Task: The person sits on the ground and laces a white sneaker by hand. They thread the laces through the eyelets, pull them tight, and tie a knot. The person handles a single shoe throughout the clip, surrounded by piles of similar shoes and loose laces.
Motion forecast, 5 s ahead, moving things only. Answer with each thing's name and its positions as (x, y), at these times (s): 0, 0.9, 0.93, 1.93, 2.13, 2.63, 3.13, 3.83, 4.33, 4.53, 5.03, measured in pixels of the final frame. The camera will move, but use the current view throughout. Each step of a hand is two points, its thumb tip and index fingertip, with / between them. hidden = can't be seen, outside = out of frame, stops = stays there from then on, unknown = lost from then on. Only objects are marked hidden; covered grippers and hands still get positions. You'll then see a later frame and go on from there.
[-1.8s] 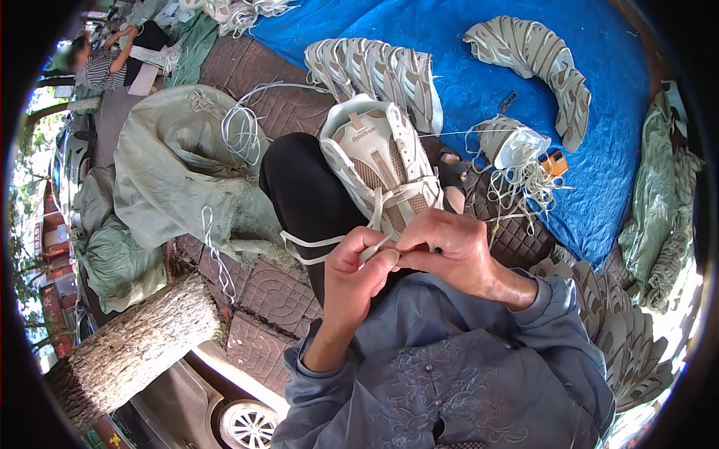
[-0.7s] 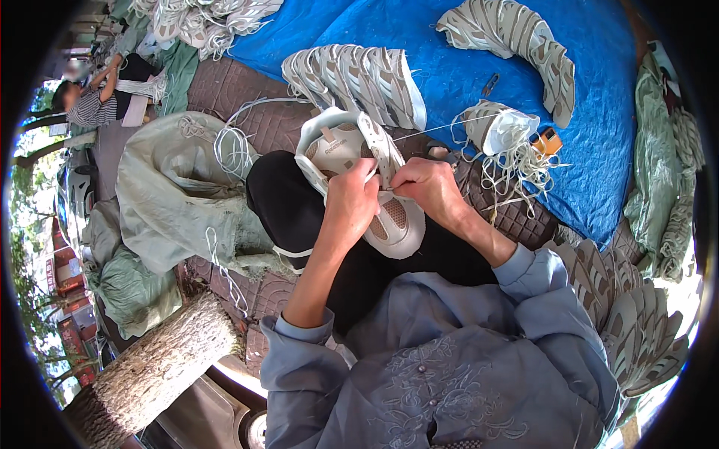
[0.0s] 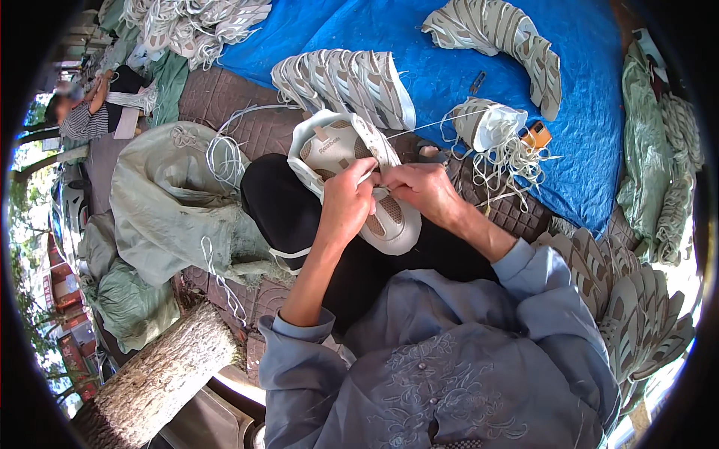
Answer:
white and beige sneaker: (359, 180) (355, 180) (355, 180) (354, 177) (348, 183) (342, 177) (344, 179) (333, 173) (325, 178) stops
flat white shoelace: (374, 183) (369, 177) (368, 176) (375, 179) (374, 181) (339, 170) (339, 191) (312, 143) (219, 167) (194, 138) (338, 163)
left hand: (371, 180)/(377, 166) (362, 178)/(368, 159) (362, 179)/(369, 162) (375, 181)/(376, 174) (374, 187)/(370, 178) (331, 161)/(352, 162) (333, 176)/(346, 168) (323, 146)/(339, 134) (69, 144)/(75, 133) (56, 111)/(66, 101) (324, 211)/(315, 204)
right hand: (393, 191)/(390, 182) (387, 182)/(383, 174) (386, 183)/(383, 174) (397, 180)/(398, 173) (384, 182)/(390, 175) (339, 139)/(343, 137) (373, 171)/(364, 169) (275, 125)/(255, 116) (328, 149)/(317, 133) (306, 176)/(288, 161) (307, 124)/(311, 141)

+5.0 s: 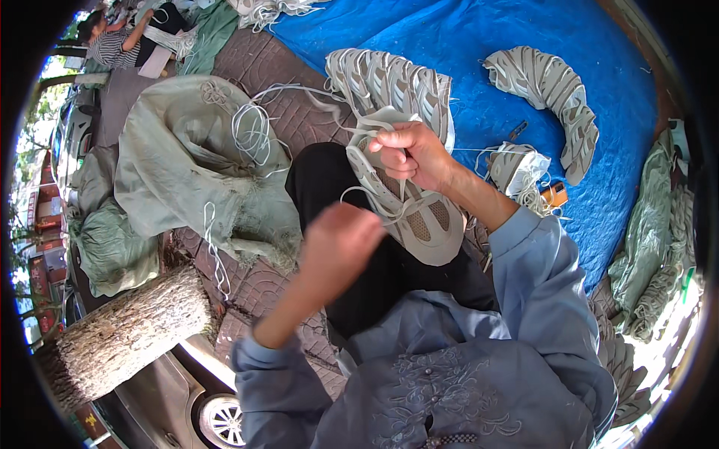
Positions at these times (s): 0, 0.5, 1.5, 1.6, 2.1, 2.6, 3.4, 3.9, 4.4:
flat white shoelace: (399, 180) (404, 174) (397, 123) (404, 114) (376, 121) (402, 167) (407, 174) (408, 151) (418, 94)
left hand: (371, 221)/(365, 212) (374, 222)/(373, 207) (444, 276)/(452, 256) (443, 276)/(452, 257) (400, 227)/(404, 211) (406, 212)/(409, 201) (404, 211)/(408, 206) (400, 205)/(405, 199) (401, 203)/(404, 187)
right hand: (380, 132)/(377, 149) (370, 125)/(371, 140) outside outside outside/(292, 2) (370, 136)/(377, 142) (369, 136)/(387, 147) (370, 93)/(378, 106) outside

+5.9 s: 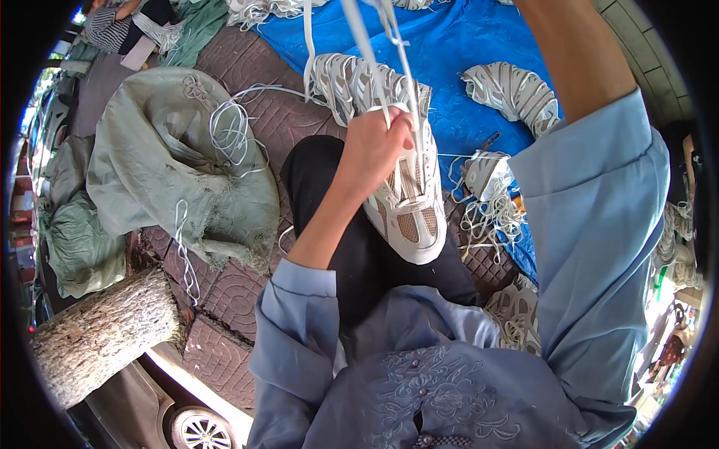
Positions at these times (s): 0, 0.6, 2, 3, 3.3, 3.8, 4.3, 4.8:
flat white shoelace: (399, 107) (395, 158) (396, 162) (400, 183) (401, 186) (400, 183) (425, 182) (446, 166)
left hand: (407, 121)/(410, 124) (389, 119)/(385, 131) (388, 147)/(387, 137) (401, 220)/(398, 218) (396, 217)/(398, 212) (390, 215)/(392, 211) (395, 211)/(406, 206) (387, 209)/(400, 196)

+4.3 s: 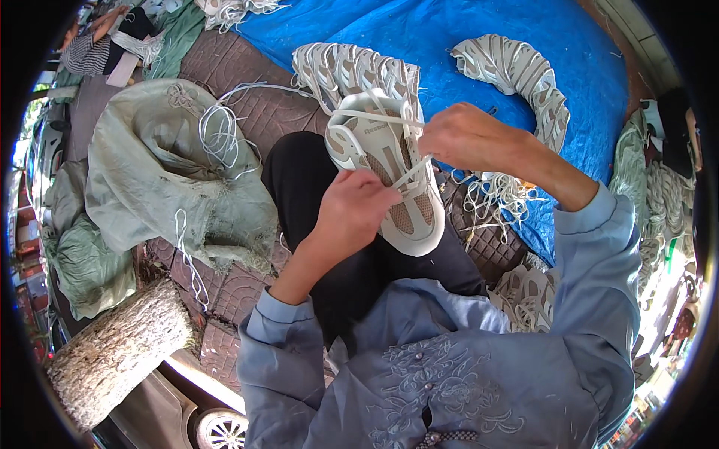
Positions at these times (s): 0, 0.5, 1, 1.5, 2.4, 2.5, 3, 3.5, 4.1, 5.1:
flat white shoelace: (413, 168) (434, 150) (412, 147) (398, 160) (388, 184) (388, 184) (388, 200) (392, 195) (390, 186) (415, 167)
left hand: (385, 203)/(395, 197) (376, 201)/(388, 187) (386, 208)/(386, 196) (382, 204)/(383, 199) (384, 206)/(386, 197) (383, 204)/(386, 198) (376, 215)/(375, 204) (384, 201)/(383, 197) (388, 207)/(390, 198) (385, 198)/(394, 178)
right hand: (434, 150)/(438, 150) (459, 131)/(465, 129) (437, 125)/(444, 122) (414, 151)/(401, 137) (402, 198)/(375, 176) (401, 196)/(378, 173) (388, 202)/(367, 186) (403, 198)/(379, 167) (390, 183)/(375, 162) (441, 145)/(428, 135)

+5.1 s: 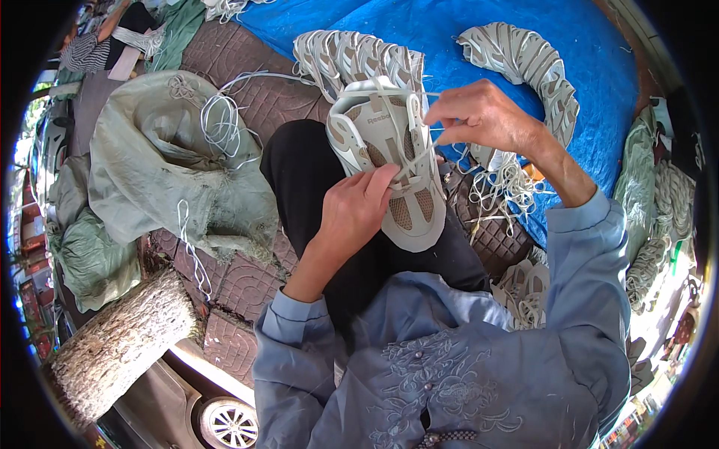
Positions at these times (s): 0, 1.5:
flat white shoelace: (418, 157) (441, 145)
left hand: (386, 188)/(395, 168) (388, 130)/(393, 129)
right hand: (445, 134)/(432, 123) (574, 65)/(565, 60)

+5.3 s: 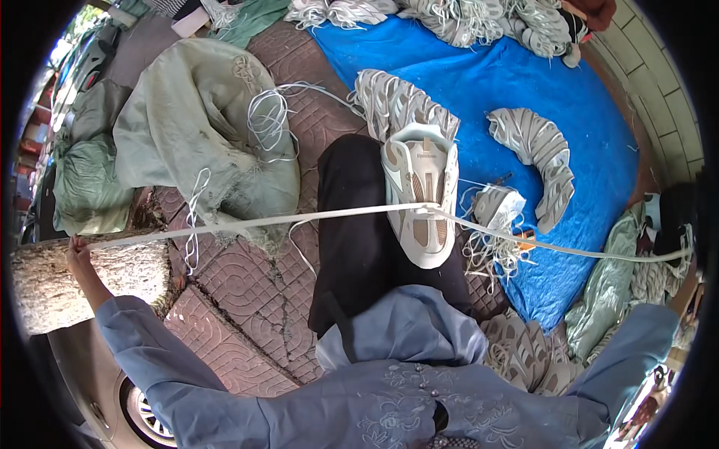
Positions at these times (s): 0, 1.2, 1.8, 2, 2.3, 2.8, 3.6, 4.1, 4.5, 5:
white and beige sneaker: (421, 196) (421, 196) (421, 196) (421, 196) (421, 196) (410, 206) (420, 202) (411, 205) stops
flat white shoelace: (421, 209) (391, 219) (393, 227) (392, 227) (398, 225) (391, 233) (407, 228) (412, 228) stops
left hand: (83, 234)/(86, 231) (379, 217)/(379, 217) (380, 220)/(382, 220) (380, 218)/(383, 219) (389, 223)/(393, 212) (388, 221)/(388, 221) (414, 196)/(411, 193) (412, 205)/(411, 203) (420, 211)/(418, 215) (416, 212)/(417, 213)

